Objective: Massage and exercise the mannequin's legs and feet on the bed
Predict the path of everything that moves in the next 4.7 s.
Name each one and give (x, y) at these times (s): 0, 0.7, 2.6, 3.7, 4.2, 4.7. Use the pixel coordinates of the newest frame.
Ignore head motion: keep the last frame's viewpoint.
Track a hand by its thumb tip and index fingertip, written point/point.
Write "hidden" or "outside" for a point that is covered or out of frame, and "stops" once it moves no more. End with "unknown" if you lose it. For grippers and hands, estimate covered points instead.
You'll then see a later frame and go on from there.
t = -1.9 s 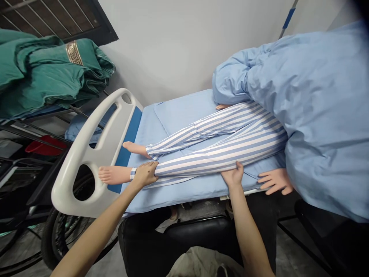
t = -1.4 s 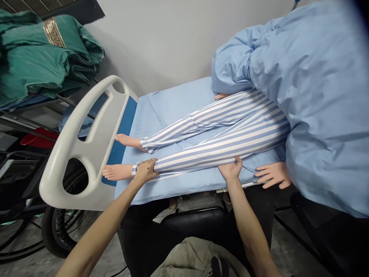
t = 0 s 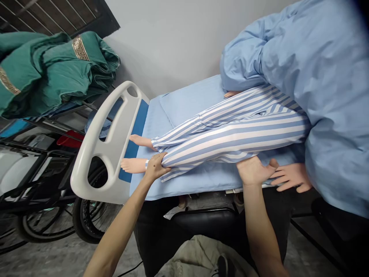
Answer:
mannequin's left leg in striped pajamas: (214, 144) (208, 152) (218, 144) (214, 153) (215, 147) (214, 148)
left hand: (168, 167)/(169, 154) (154, 166)/(157, 154) (167, 167)/(168, 156) (163, 173)/(164, 162) (169, 174)/(169, 162) (168, 174)/(168, 162)
right hand: (272, 157)/(261, 143) (247, 155)/(239, 144) (263, 156)/(254, 143) (249, 158)/(245, 148) (262, 157)/(257, 146) (261, 156)/(255, 146)

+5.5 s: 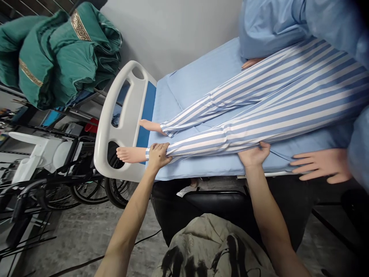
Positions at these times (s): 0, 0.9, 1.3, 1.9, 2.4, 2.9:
mannequin's left leg in striped pajamas: (226, 138) (226, 137) (219, 139) (218, 139) (211, 141) (207, 142)
left hand: (169, 156)/(170, 146) (176, 155)/(177, 145) stops
right hand: (259, 142)/(255, 133) (259, 143)/(255, 135) (254, 143)/(253, 139) (247, 164)/(250, 159) (185, 159)/(189, 153) (152, 132)/(152, 120)

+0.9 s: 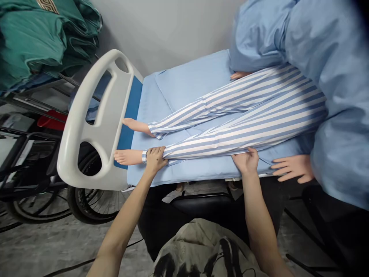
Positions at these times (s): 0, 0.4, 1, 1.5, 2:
mannequin's left leg in striped pajamas: (218, 142) (211, 143) (211, 143) (205, 145) (202, 146)
right hand: (248, 148)/(245, 141) (244, 149)/(243, 145) (238, 168)/(240, 163) (179, 164)/(182, 156) (139, 132)/(140, 119)

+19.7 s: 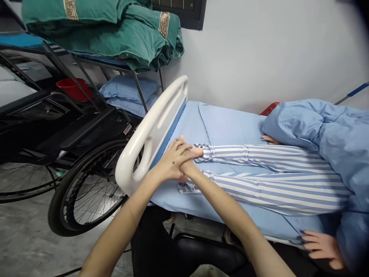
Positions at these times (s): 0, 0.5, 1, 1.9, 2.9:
left hand: (184, 169)/(195, 157) (170, 177)/(179, 163) (172, 168)/(176, 155) (173, 158)/(170, 159) (173, 160)/(170, 161)
right hand: (166, 157)/(168, 152) (163, 166)/(161, 162) unknown

